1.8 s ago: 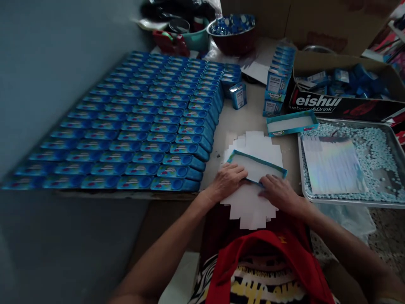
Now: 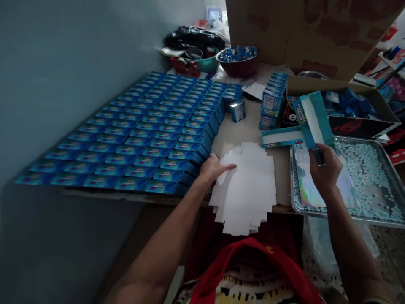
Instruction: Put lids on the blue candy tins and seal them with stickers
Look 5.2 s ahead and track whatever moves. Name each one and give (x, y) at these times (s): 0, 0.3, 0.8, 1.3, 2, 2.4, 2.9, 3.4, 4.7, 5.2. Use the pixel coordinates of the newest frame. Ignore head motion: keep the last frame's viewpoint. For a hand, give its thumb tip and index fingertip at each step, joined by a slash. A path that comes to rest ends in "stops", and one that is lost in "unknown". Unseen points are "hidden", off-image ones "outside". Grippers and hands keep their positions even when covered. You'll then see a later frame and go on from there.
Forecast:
teal cardboard display tray: (313, 121) (281, 133) (231, 132) (224, 138) (224, 138) (227, 143) (225, 139) (227, 141) (220, 140) (222, 142)
bunch of blue candy tins: (171, 176) (171, 176) (171, 176) (172, 179) (164, 183) (220, 119) (221, 114) (226, 120) (222, 115) (222, 115)
bunch of blue candy tins: (185, 148) (185, 148) (185, 148) (185, 148) (185, 148) (185, 148) (185, 148) (185, 148) (187, 155) (220, 143)
left hand: (235, 166)/(219, 159) (245, 169)/(231, 162) (215, 191)/(219, 187) (155, 176)/(167, 166) (185, 231)/(190, 228) (232, 162)/(235, 157) (230, 156)/(234, 156) (229, 157)/(233, 158) (199, 201)/(203, 197) (229, 159)/(218, 135)
right hand: (314, 152)/(314, 147) (286, 159)/(285, 152) (224, 147)/(222, 141) (158, 198)/(162, 167) (170, 202)/(150, 175) (219, 137)/(221, 100) (223, 129)/(219, 97) (226, 134)/(224, 107) (190, 167)/(177, 135) (220, 158)/(212, 131)

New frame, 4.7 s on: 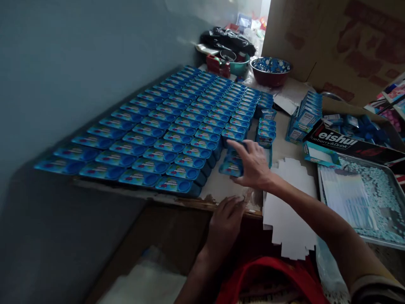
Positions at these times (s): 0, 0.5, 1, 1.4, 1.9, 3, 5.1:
teal cardboard display tray: (267, 150) (263, 151) (266, 145) (269, 141) stops
teal cardboard display tray: (321, 155) (321, 155) (321, 155) (304, 147) (234, 175) (239, 181) (238, 183)
bunch of blue candy tins: (234, 160) (260, 152) (264, 150) (270, 142) stops
bunch of blue candy tins: (235, 131) (235, 131) (235, 131) (235, 131) (235, 131) (240, 157) (242, 159)
bunch of blue candy tins: (244, 114) (244, 114) (244, 114) (244, 114) (244, 114) (244, 114) (243, 190)
left hand: (241, 208)/(246, 205) (260, 167)/(254, 142) unknown
right hand: (234, 172)/(229, 140) (257, 166)/(253, 139) (269, 159)/(276, 135) (291, 179)/(291, 174) (231, 153)/(233, 138) (239, 167)/(235, 133) (241, 209)/(228, 192)

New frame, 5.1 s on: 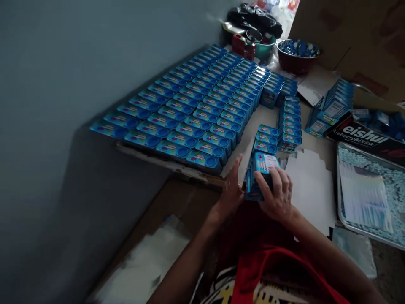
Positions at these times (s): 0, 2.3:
teal cardboard display tray: (259, 166) (243, 169)
bunch of blue candy tins: (292, 111) (303, 124)
bunch of blue candy tins: (292, 133) (284, 124)
bunch of blue candy tins: (263, 173) (230, 171)
left hand: (250, 181)/(238, 159) (287, 125)/(267, 123)
right hand: (260, 191)/(249, 173) (314, 129)/(305, 129)

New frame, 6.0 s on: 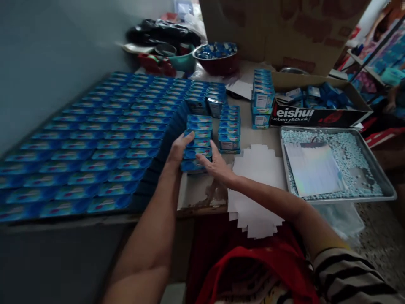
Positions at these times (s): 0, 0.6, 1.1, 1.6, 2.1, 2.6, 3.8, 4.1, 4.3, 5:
holographic sticker sheet: (313, 168) (313, 172) (313, 166) (290, 159) (274, 177) (272, 169) (273, 176) stops
left hand: (195, 130)/(199, 130) (292, 151)/(292, 146) (296, 143)/(299, 141) (275, 131)/(277, 132) (255, 147)/(258, 148) (251, 148)/(257, 146) (247, 154)/(251, 155) stops
right hand: (191, 150)/(209, 138) (316, 155)/(316, 144) (308, 144)/(308, 137) (281, 137)/(275, 130) (266, 155)/(257, 146) (260, 149)/(255, 141) (260, 158)/(256, 158) (262, 160)/(256, 160) stops

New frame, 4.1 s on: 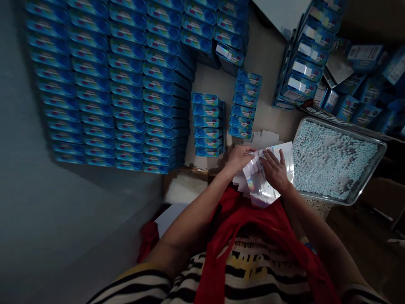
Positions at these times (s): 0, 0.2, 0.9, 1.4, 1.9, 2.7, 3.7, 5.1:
holographic sticker sheet: (268, 174) (268, 176) (269, 176) (269, 175) (268, 176) (266, 168) (258, 165) (258, 165)
small holographic seal sticker: hidden hidden hidden hidden hidden (279, 142) (242, 75) (246, 77)
left hand: (254, 156)/(258, 152) (253, 158)/(258, 154) (252, 159)/(256, 155) (252, 157)/(256, 153) (251, 158)/(255, 154) (258, 133)/(265, 138) (235, 69)/(234, 73) (236, 88)/(235, 98)
right hand: (265, 164)/(260, 161) (264, 165)/(261, 162) (262, 165)/(259, 161) (262, 162)/(260, 160) (260, 163)/(258, 162) (285, 142)/(285, 147) unknown

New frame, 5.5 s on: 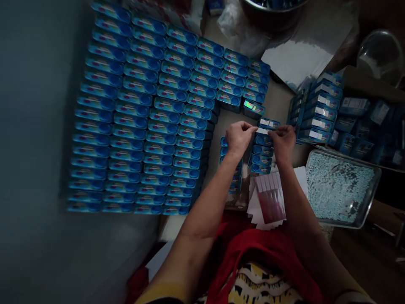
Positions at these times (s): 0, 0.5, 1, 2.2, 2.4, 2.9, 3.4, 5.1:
holographic sticker sheet: (276, 196) (276, 196) (276, 196) (288, 204) (287, 203) (283, 200) (290, 203) (277, 205)
left hand: (256, 128)/(253, 130) (256, 131)/(253, 129) (243, 158)/(240, 154) (277, 179)/(276, 179) (278, 179)/(277, 179) (278, 180)/(277, 182) (286, 179)/(290, 181) (251, 137)/(249, 140)
right hand: (270, 131)/(279, 129) (269, 131)/(280, 127) (289, 157)/(290, 157) (286, 191)/(280, 182) (286, 195)/(282, 192) (285, 188)/(282, 181) (303, 202)/(304, 200) (275, 128)/(277, 140)

